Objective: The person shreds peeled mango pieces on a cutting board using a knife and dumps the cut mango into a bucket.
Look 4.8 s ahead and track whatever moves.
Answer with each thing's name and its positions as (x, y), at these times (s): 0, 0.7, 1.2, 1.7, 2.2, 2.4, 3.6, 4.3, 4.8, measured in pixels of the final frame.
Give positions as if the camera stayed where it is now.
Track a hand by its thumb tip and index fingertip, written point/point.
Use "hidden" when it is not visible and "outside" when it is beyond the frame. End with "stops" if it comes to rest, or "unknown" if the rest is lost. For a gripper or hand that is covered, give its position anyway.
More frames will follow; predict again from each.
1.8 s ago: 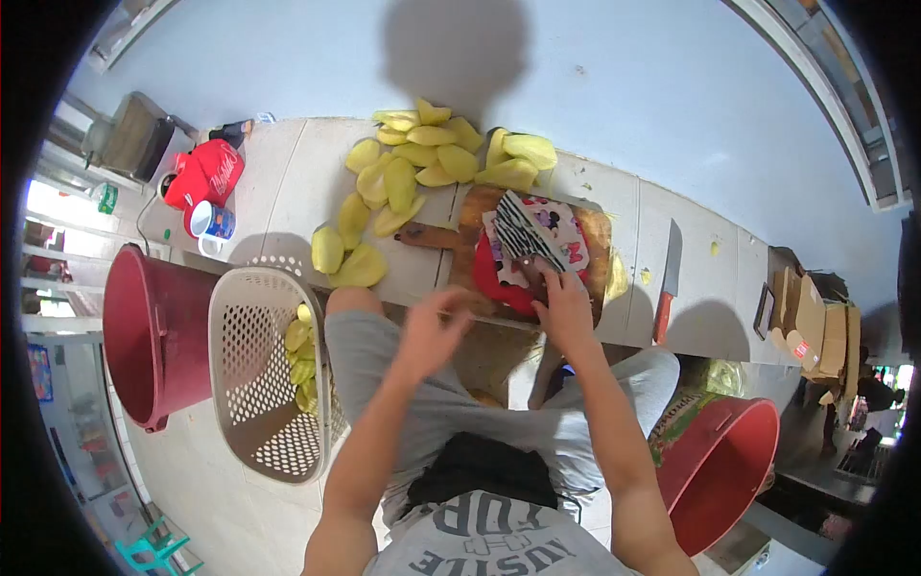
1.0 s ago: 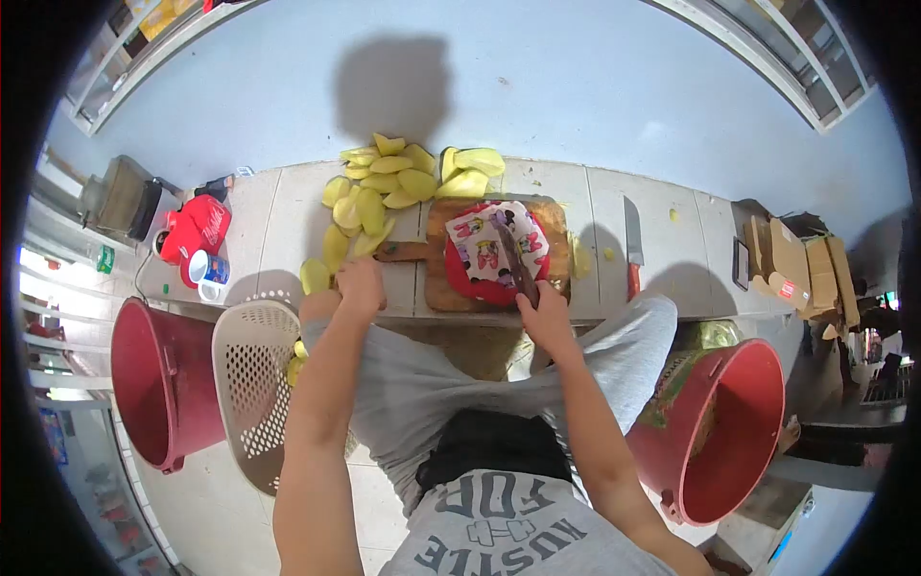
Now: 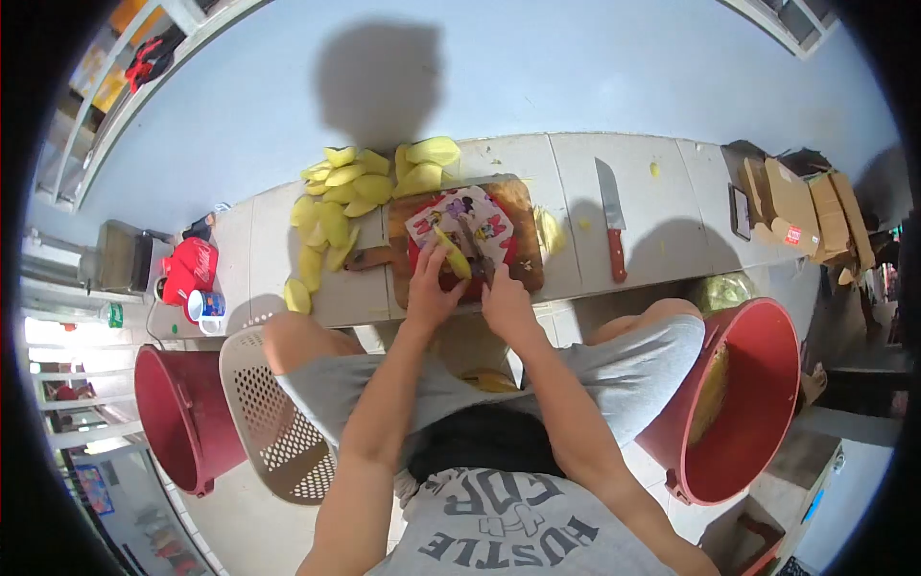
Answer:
wavy-bladed knife with dark wooden handle: (476, 252) (467, 257) (469, 267) (466, 270) (463, 273) (463, 273) (465, 278) (461, 269) (468, 276)
right hand: (485, 286)/(500, 277) (482, 293)/(495, 284) (478, 298)/(496, 292) (482, 314)/(499, 307) (480, 310)/(496, 301) (481, 309)/(495, 300) (489, 323)/(502, 313) (478, 307)/(488, 297) (488, 316)/(503, 310)

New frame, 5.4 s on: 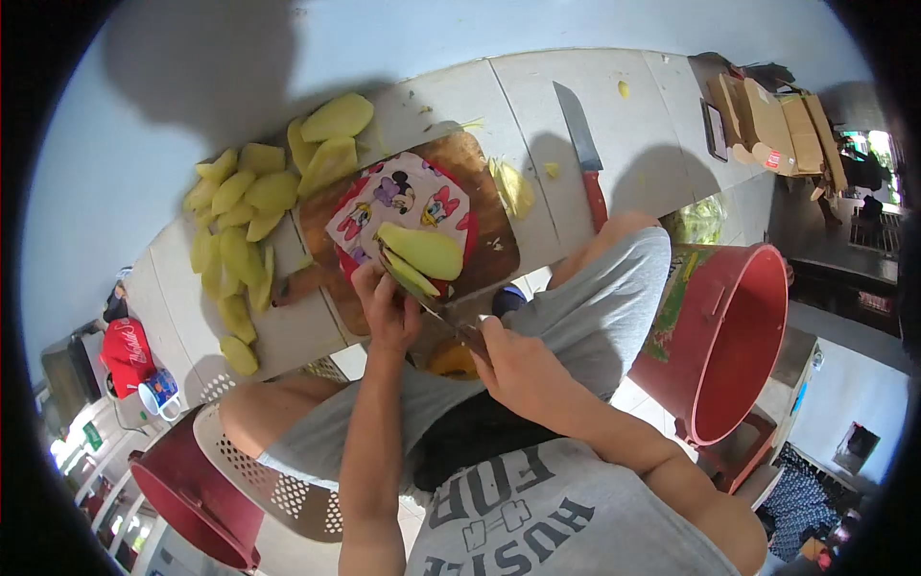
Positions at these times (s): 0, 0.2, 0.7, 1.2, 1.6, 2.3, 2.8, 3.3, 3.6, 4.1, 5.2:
wavy-bladed knife with dark wooden handle: (436, 310) (429, 298) (423, 284) (435, 291) (441, 304) (442, 301) (443, 301) (438, 305) (440, 307) (429, 290) (456, 270)
right hand: (474, 354)/(489, 339) (466, 345)/(478, 326) (454, 324)/(467, 312) (462, 332)/(478, 316) (475, 352)/(493, 337) (472, 344)/(488, 330) (480, 352)/(497, 336) (476, 355)/(490, 334) (471, 350)/(484, 327) (456, 334)/(470, 320) (485, 315)/(501, 300)

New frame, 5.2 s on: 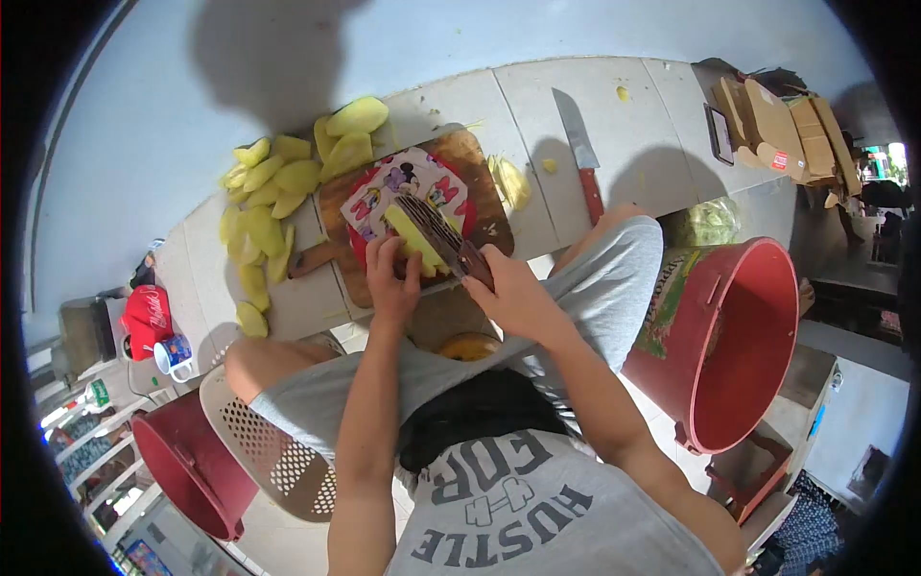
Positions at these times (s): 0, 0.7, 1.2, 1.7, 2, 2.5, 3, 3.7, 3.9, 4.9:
wavy-bladed knife with dark wooden handle: (443, 240) (514, 215) (511, 219) (510, 219) (500, 217) (469, 229) (434, 242) (427, 236) (423, 236) (421, 242)
left hand: (419, 257)/(401, 239) (427, 266)/(407, 242) (443, 258)/(439, 230) (464, 246)/(448, 209) (450, 249)/(434, 215) (436, 275)/(437, 232) (414, 279)/(414, 256) (413, 273)/(418, 253) stops
right hand: (468, 283)/(485, 272) (520, 258)/(531, 252) (518, 262)/(529, 252) (515, 262)/(525, 253) (509, 261)/(522, 251) (483, 268)/(496, 255) (457, 275)/(470, 260) (457, 270)/(463, 255) (457, 271)/(461, 255) (457, 278)/(461, 261)

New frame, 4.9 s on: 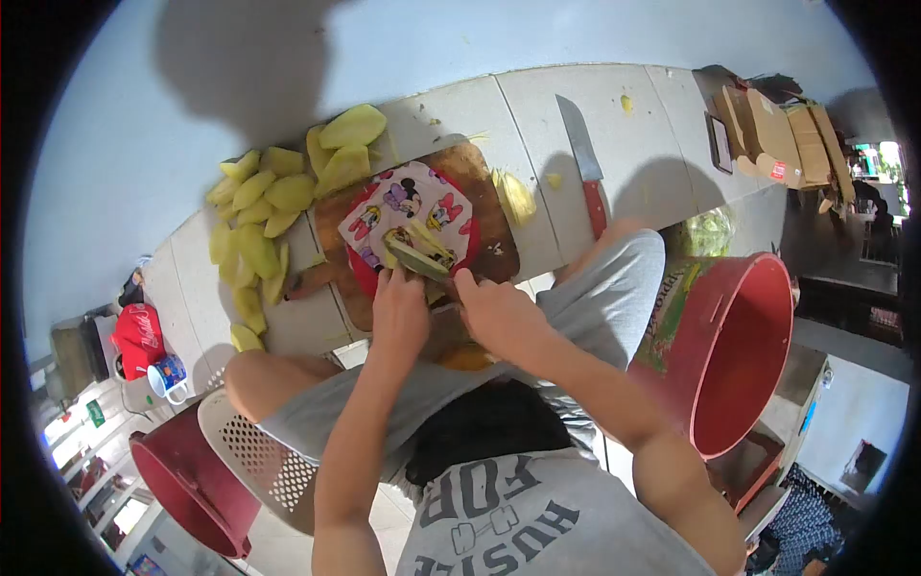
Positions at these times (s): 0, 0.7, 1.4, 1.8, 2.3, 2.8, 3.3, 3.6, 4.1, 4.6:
wavy-bladed knife with dark wooden handle: (427, 266) (427, 273) (427, 276) (427, 278) (429, 277) (428, 278) (429, 290) (423, 284) (419, 295) (420, 283)
left hand: (414, 296)/(421, 275) (415, 300)/(420, 281) (415, 304)/(419, 284) (414, 301)/(416, 285) (416, 305)/(418, 285) (415, 302)/(417, 288) (411, 302)/(413, 284) (409, 303)/(414, 283) (410, 302)/(413, 288) (411, 306)/(412, 294)
right hand: (466, 304)/(469, 286) (465, 311)/(472, 296) (463, 317)/(470, 301) (460, 314)/(468, 298) (457, 319)/(462, 299) (455, 310)/(464, 292) (459, 323)/(468, 307) (453, 317)/(462, 302) (450, 327)/(459, 310) (447, 327)/(455, 309)

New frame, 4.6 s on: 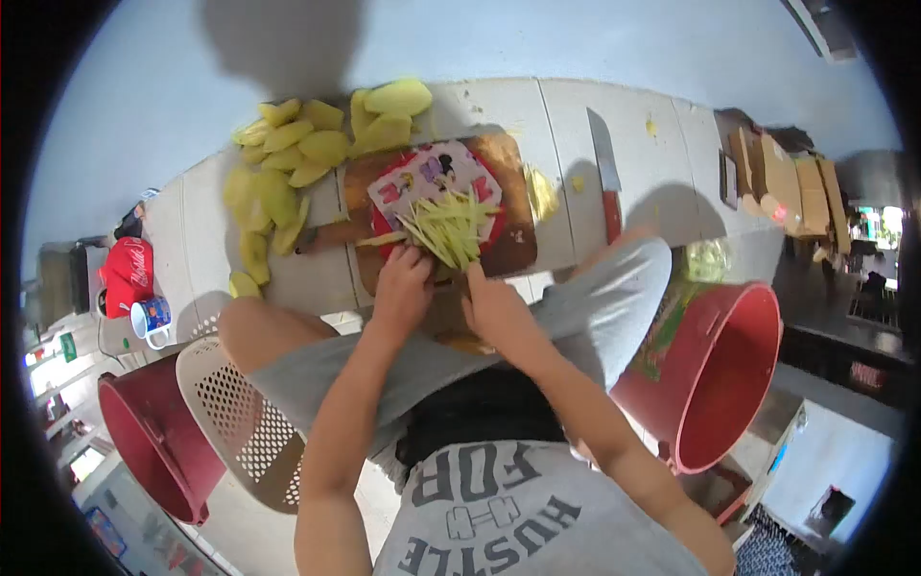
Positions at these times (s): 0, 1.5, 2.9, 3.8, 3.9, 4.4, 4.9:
wavy-bladed knife with dark wooden handle: (443, 255) (437, 262) (433, 269) (459, 251) (463, 253) (489, 240) (494, 246)
left hand: (429, 277)/(433, 264) (421, 270)/(425, 260) (421, 278)/(422, 267) (433, 278)/(421, 255) (439, 277)/(421, 251) (441, 236)/(419, 212) (449, 274)/(493, 241)
right hand: (462, 302)/(473, 286) (458, 299)/(469, 283) (456, 314)/(468, 299) (482, 304)/(493, 289) (485, 301)/(495, 285) (512, 292)/(520, 261) (516, 294)/(516, 259)

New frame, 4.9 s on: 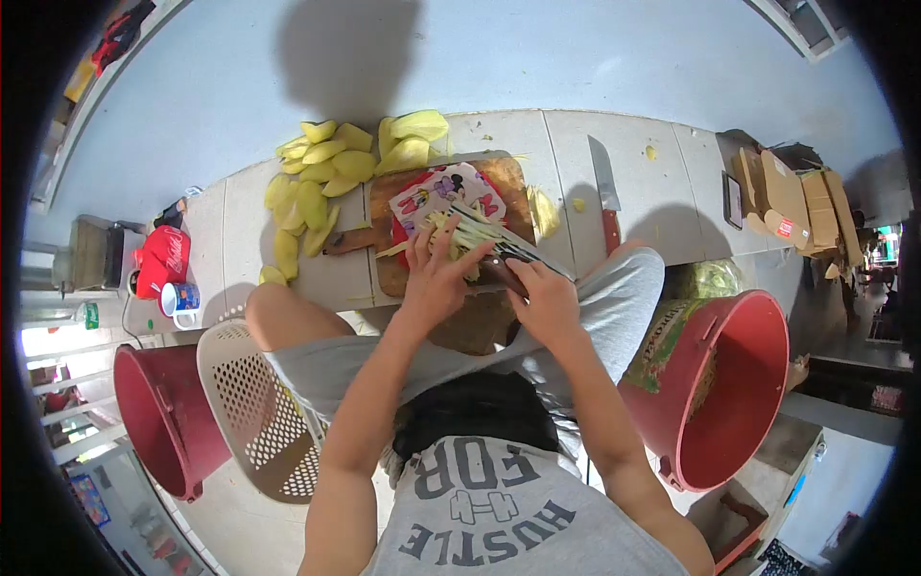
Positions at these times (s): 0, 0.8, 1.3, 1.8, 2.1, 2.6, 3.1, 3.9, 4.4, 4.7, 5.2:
wavy-bladed knife with dark wooden handle: (492, 248) (517, 230) (488, 160) (484, 162) (484, 162) (487, 160) (492, 153) (811, 348) (796, 368) (790, 360) (750, 238)
red-edged Minnie Mouse cloth: (448, 215) (448, 215) (444, 218) (443, 220) (443, 220) (442, 218) (448, 213) (736, 355) (765, 321) (633, 219) (441, 212)
peeled mango piece: (460, 239) (457, 232) (455, 233) (454, 234) (455, 235) (453, 234) (460, 228) (722, 370) (715, 358) (715, 358) hidden
left hand: (453, 273)/(491, 243) (421, 236)/(421, 195) (420, 252)/(410, 250) (401, 252)/(393, 249) (404, 255)/(394, 256) (409, 244)/(398, 245) (416, 223)/(416, 222) (743, 344)/(746, 341) (771, 304)/(774, 300) (631, 205)/(644, 188) (387, 237)/(389, 231)
right hand: (512, 292)/(512, 260) (534, 279)/(544, 257) (503, 209)/(507, 190) (496, 211)/(503, 187) (496, 211)/(501, 188) (494, 212)/(504, 184) (502, 203)/(511, 179) (781, 368)/(795, 364) (777, 381)/(780, 381) (779, 378)/(776, 379) (748, 288)/(740, 292)

